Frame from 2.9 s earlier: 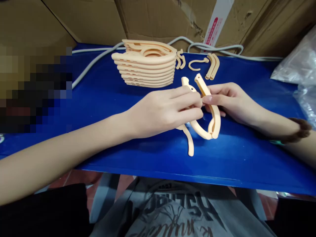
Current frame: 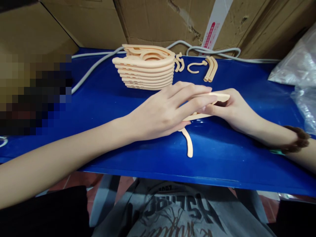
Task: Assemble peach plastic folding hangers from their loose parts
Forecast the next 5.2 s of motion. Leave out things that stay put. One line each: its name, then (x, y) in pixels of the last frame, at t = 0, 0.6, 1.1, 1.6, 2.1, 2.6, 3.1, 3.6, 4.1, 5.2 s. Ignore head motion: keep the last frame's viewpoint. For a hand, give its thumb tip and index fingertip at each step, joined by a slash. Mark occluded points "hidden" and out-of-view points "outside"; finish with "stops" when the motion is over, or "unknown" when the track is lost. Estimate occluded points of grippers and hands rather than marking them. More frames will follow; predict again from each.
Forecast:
peach folding hanger: (197, 109) (197, 105) (190, 100) (189, 101) (184, 95) (178, 95) (181, 98) (180, 109) (178, 111) (186, 114)
small curved peach hanger clip: (188, 139) (188, 139) (188, 139) (188, 139) (188, 139) (179, 136) (192, 130) (201, 93) (214, 98) (219, 88)
left hand: (190, 116)/(218, 103) (189, 114)/(214, 95) (179, 107)/(208, 85) (189, 110)/(205, 84) (178, 86)/(195, 75) (173, 79)/(189, 67) (177, 84)/(191, 74) (178, 99)/(188, 93) (176, 101)/(182, 98) (192, 122)/(195, 114)
right hand: (196, 109)/(197, 112) (196, 102)/(198, 112) (222, 72)/(200, 99) (198, 102)/(194, 104) (198, 109)/(191, 107) (187, 148)/(177, 124) (190, 149)/(181, 127) (202, 99)/(206, 103) (213, 100)/(208, 93) (233, 92)/(214, 90)

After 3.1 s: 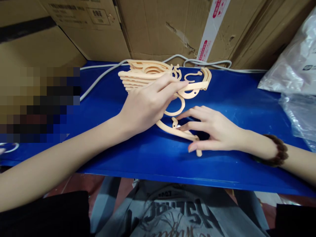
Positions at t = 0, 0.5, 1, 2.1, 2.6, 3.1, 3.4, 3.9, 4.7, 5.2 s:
peach folding hanger: (178, 105) (177, 115) (176, 116) (183, 120) (183, 118) (184, 117) (184, 116) (186, 117) (186, 120) (187, 121)
small curved peach hanger clip: (188, 134) (196, 100) (208, 105) (210, 97) (202, 107) (204, 112) (210, 112) (210, 113) (204, 116) (202, 117)
left hand: (173, 93)/(185, 85) (175, 106)/(184, 100) (173, 108)/(179, 105) (188, 126)/(190, 120) (189, 122)/(185, 124) (188, 121)/(183, 123) (188, 120)/(186, 121) (189, 121)/(188, 122) (190, 125)/(188, 124) (190, 126)/(189, 125)
right hand: (186, 151)/(178, 132) (197, 105)/(201, 109) (207, 107)/(203, 100) (220, 100)/(206, 99) (202, 109)/(198, 110) (204, 114)/(200, 118) (202, 115)/(197, 116) (198, 120)/(198, 115) (202, 122)/(203, 121) (199, 124)/(198, 124)

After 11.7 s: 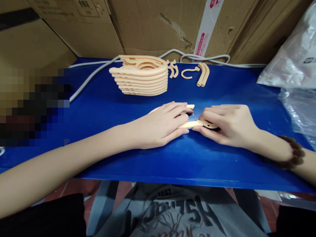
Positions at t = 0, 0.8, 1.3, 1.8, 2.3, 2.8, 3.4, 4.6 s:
peach folding hanger: (186, 122) (183, 127) (184, 126) (184, 125) (182, 125) (178, 128) (175, 131) (174, 130)
small curved peach hanger clip: (210, 124) (224, 105) (224, 100) (206, 113) (205, 117) (197, 132) (198, 145) (187, 146)
left hand: (189, 132)/(184, 129) (183, 119)/(188, 116) (183, 120)/(191, 119) (184, 119)/(193, 115) (183, 117)/(189, 112) (184, 117)/(186, 112) (191, 124)/(186, 111) (189, 125)/(184, 110)
right hand: (195, 126)/(204, 126) (196, 146)/(204, 137) (192, 141)/(201, 128) (199, 119)/(197, 115) (196, 120)/(200, 112) (196, 135)/(187, 135) (197, 162)/(185, 141) (197, 168)/(182, 148)

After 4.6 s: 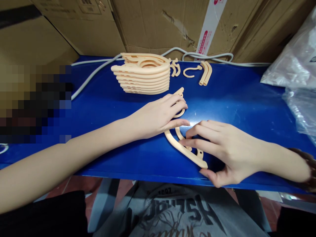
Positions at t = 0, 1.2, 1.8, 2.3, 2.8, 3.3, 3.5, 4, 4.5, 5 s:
peach folding hanger: (176, 130) (180, 120) (180, 120) (180, 120) (180, 120) (179, 120) (179, 120) (179, 120) (180, 120) (182, 120)
right hand: (199, 168)/(184, 148) (196, 132)/(190, 126) (197, 132)/(190, 125) (197, 132)/(190, 126) (196, 132)/(190, 126) (196, 132)/(190, 126) (197, 132)/(191, 125) (196, 132)/(190, 125) (196, 132)/(191, 127) (199, 128)/(195, 127)

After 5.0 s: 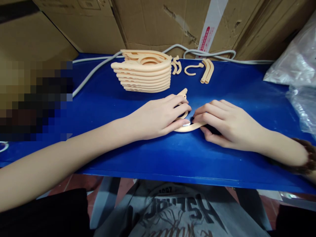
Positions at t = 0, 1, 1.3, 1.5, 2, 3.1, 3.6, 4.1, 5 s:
peach folding hanger: (184, 118) (185, 119) (185, 119) (185, 119) (185, 119) (185, 118) (186, 119) (188, 121) (189, 123)
left hand: (188, 121)/(189, 112) (173, 110)/(187, 115) (173, 110)/(187, 115) (172, 110)/(188, 115) (176, 111)/(188, 115) (173, 110)/(187, 113) (171, 112)/(189, 115) (174, 117)/(194, 117) (176, 118)/(193, 116)
right hand: (201, 127)/(196, 125) (201, 126)/(195, 125) (201, 126)/(195, 125) (201, 126)/(195, 124) (201, 124)/(195, 122) (200, 125)/(195, 122) (200, 124)/(196, 121) (202, 119)/(201, 119) (202, 118)/(201, 120)

